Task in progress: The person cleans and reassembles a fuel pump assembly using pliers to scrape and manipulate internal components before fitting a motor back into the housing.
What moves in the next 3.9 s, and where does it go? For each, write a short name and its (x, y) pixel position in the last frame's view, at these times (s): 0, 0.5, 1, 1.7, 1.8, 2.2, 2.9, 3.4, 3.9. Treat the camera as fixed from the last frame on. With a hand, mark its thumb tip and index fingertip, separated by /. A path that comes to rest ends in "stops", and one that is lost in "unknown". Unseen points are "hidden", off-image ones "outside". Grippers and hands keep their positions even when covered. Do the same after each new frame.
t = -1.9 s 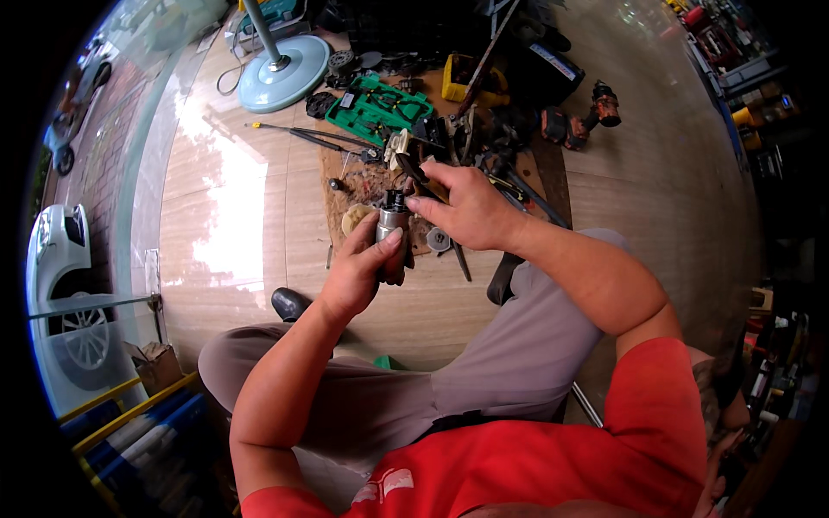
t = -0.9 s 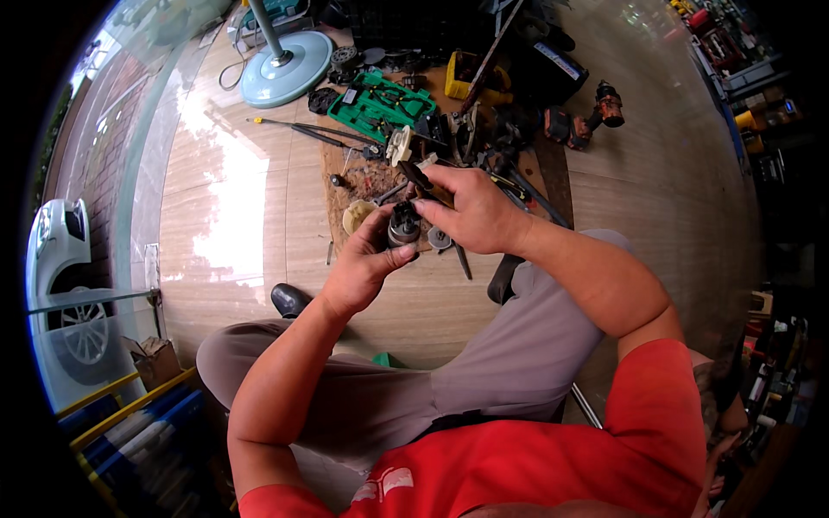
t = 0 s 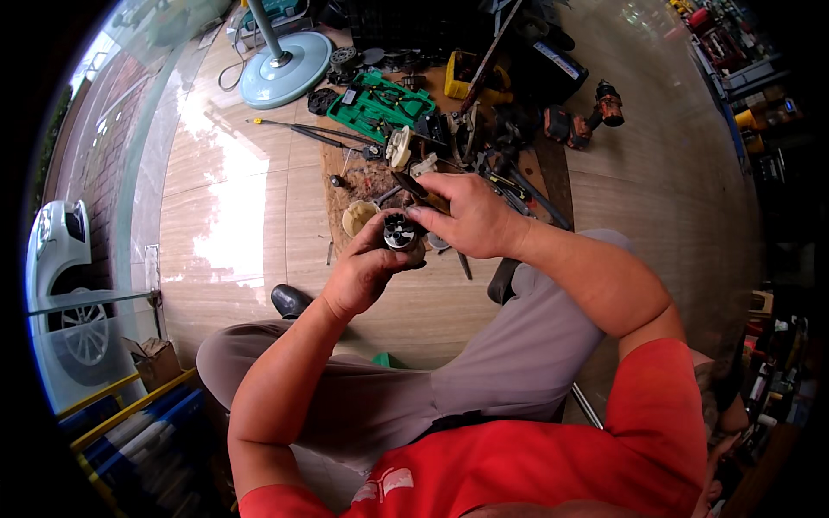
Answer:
cylindrical metal pump motor: (403, 236) (400, 234) (386, 228) (368, 218) (370, 218) (383, 226) (394, 232) (465, 297) (472, 289)
yellow-handled pliers: (426, 196) (426, 195) (424, 194) (434, 217) (434, 230) (440, 256) (466, 210) (458, 200) (484, 230)
left hand: (398, 258)/(408, 214) (394, 257)/(406, 212) (396, 256)/(409, 223) (389, 240)/(383, 196) (387, 240)/(383, 197) (393, 244)/(392, 206) (408, 255)/(409, 219) (485, 304)/(468, 277) (479, 297)/(475, 272)
right hand: (415, 216)/(415, 198) (416, 216)/(415, 195) (417, 214)/(414, 194) (434, 237)/(430, 217) (438, 246)/(432, 229) (438, 270)/(446, 271) (452, 218)/(452, 218) (455, 215)/(466, 200) (483, 245)/(493, 231)

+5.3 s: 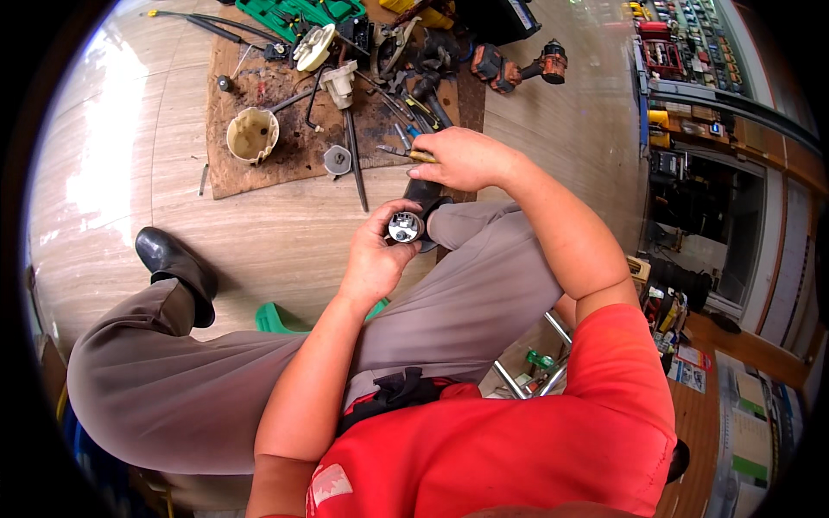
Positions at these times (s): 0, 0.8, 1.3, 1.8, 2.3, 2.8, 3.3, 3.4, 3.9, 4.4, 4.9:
left hand: (418, 245)/(417, 211) (416, 248)/(423, 214) (416, 248)/(422, 214) (414, 247)/(425, 215) (414, 247)/(422, 214) (412, 247)/(424, 214) (418, 248)/(423, 214) (417, 248)/(423, 214) (414, 249)/(424, 215) (418, 232)/(408, 201) (417, 231)/(405, 200)

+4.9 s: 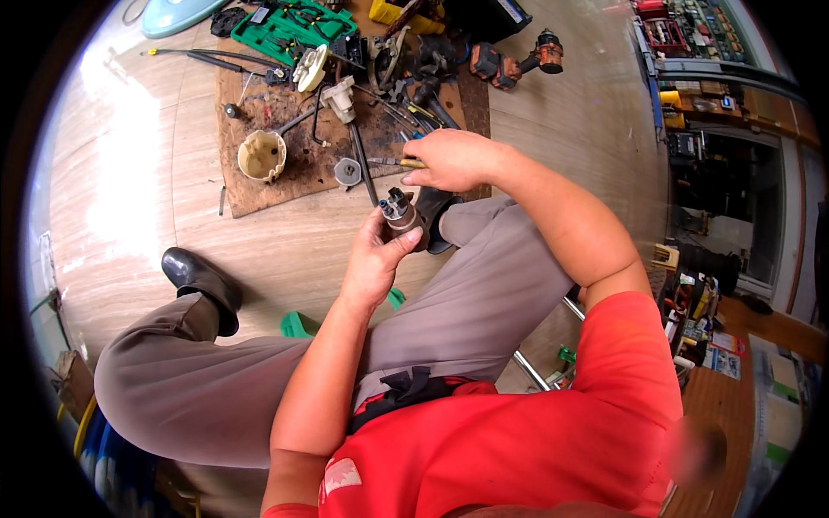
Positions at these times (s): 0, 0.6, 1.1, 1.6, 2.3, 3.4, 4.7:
cylindrical metal pump motor: (402, 216) (407, 221) (410, 227) (411, 228) (412, 230) (396, 224) (384, 220)
left hand: (418, 231)/(406, 202) (424, 241)/(411, 204) (426, 247)/(417, 205) (422, 248)/(418, 206) (420, 248)/(418, 207) (388, 212)/(401, 202) (402, 213)/(390, 206)

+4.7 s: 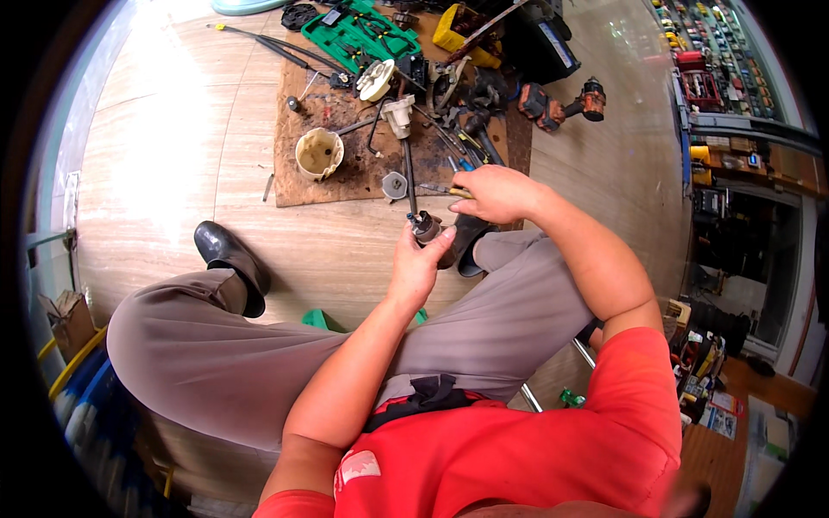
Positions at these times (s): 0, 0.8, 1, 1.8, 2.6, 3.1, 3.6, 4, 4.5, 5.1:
cylindrical metal pump motor: (430, 234) (421, 234) (421, 236) (396, 234) (387, 228) (393, 229) (392, 236) (410, 255) (411, 260) (408, 252)
yellow-handled pliers: (456, 192) (448, 202) (452, 197) (425, 141) (415, 144) (415, 144) (415, 144) hidden hidden hidden
white plastic fuel pump housing with black hose: (389, 98) (389, 98) (389, 98) (389, 98) (389, 89) (465, 111) (498, 162) (454, 200) stops
left hand: (449, 231)/(437, 223) (446, 234)/(433, 230) (445, 233)/(430, 229) (410, 228)/(398, 224) (408, 222)/(395, 220) (422, 217)/(405, 216) (414, 231)/(404, 220) (431, 278)/(425, 203) (443, 280)/(423, 199) (435, 272)/(416, 198)
right hand: (456, 210)/(468, 193) (449, 220)/(459, 204) (450, 216)/(462, 204) (416, 152)/(431, 147) (411, 71)/(407, 50) (503, 83)/(503, 38) (537, 123)/(551, 68) (479, 148)/(474, 88) (466, 142)/(456, 106) (471, 142)/(449, 124)

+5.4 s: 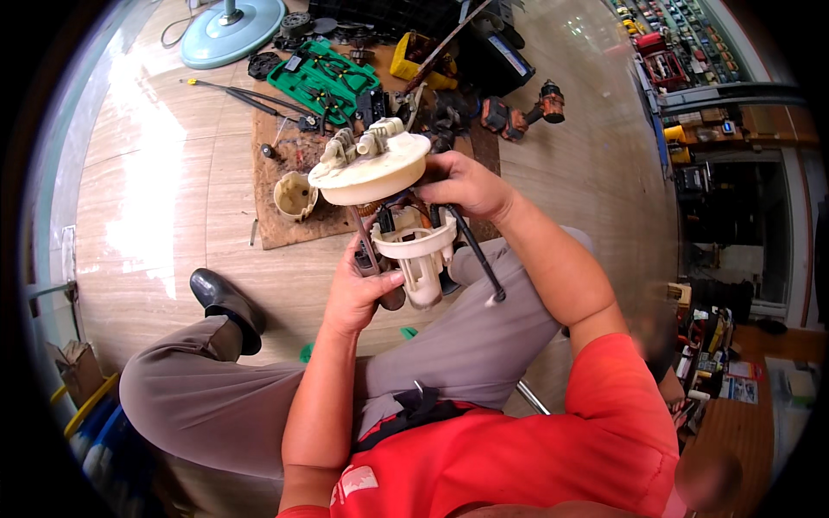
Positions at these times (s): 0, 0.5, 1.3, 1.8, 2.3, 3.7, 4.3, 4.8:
cylindrical metal pump motor: (377, 272) (370, 259) (371, 261) (371, 261) (347, 250) (378, 267) stops
white plastic fuel pump housing with black hose: (395, 211) (391, 204) (390, 206) (393, 210) (399, 186) (371, 218) (389, 221) (388, 214)
left hand: (404, 277)/(379, 216) (398, 262)/(365, 220) (399, 264)/(377, 219) (400, 261)/(379, 221) (378, 246)/(359, 236) (402, 258)/(377, 248) (406, 257)/(379, 250) (400, 254)/(376, 248)
right hand: (414, 193)/(392, 177) (392, 195)/(381, 174) (400, 199)/(385, 173) (398, 189)/(389, 177) (402, 177)/(402, 167) (396, 233)/(391, 220) (399, 199)/(396, 198) (407, 190)/(397, 185)

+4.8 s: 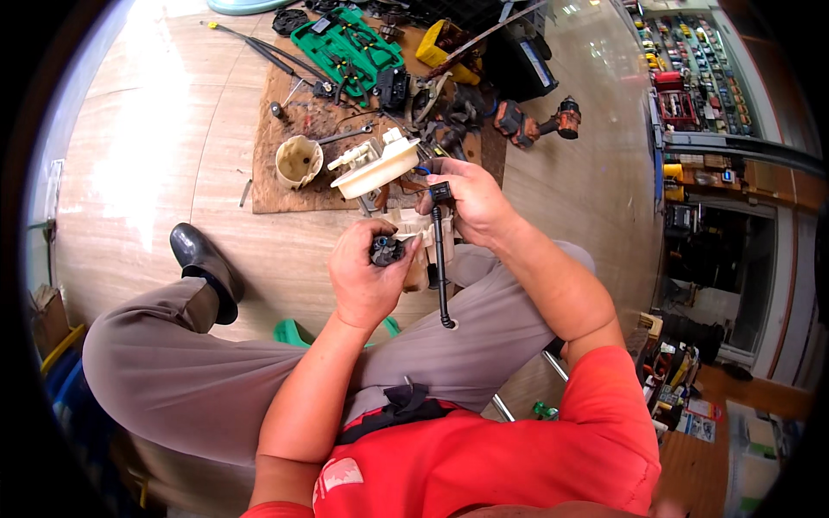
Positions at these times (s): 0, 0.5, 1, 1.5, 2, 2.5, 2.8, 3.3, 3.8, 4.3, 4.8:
cylindrical metal pump motor: (386, 250) (370, 237) (368, 237) (370, 257) (373, 259) (371, 258) (377, 263) (370, 255) (345, 250) (350, 251) (354, 252)
white plastic fuel pump housing with black hose: (398, 197) (393, 185) (385, 181) (386, 184) (389, 186) (403, 198) (410, 212) (413, 226) (424, 177) (430, 159) (432, 147)
left hand: (409, 242)/(387, 230) (391, 231)/(373, 219) (394, 231)/(376, 218) (382, 233)/(376, 221) (381, 239)/(378, 225) (381, 241)/(377, 223) (391, 252)/(388, 230) (373, 224)/(373, 215) (341, 209)/(338, 213) (350, 212)/(344, 213) (356, 212)/(349, 213)
right hand: (428, 175)/(417, 169) (419, 181)/(409, 174) (402, 205)/(402, 196) (404, 205)/(402, 193) (416, 221)/(396, 180) (429, 235)/(402, 186) (431, 251)/(392, 208) (410, 230)/(402, 214) (445, 137)/(425, 149) (460, 126)/(439, 140) (479, 118)/(447, 122)

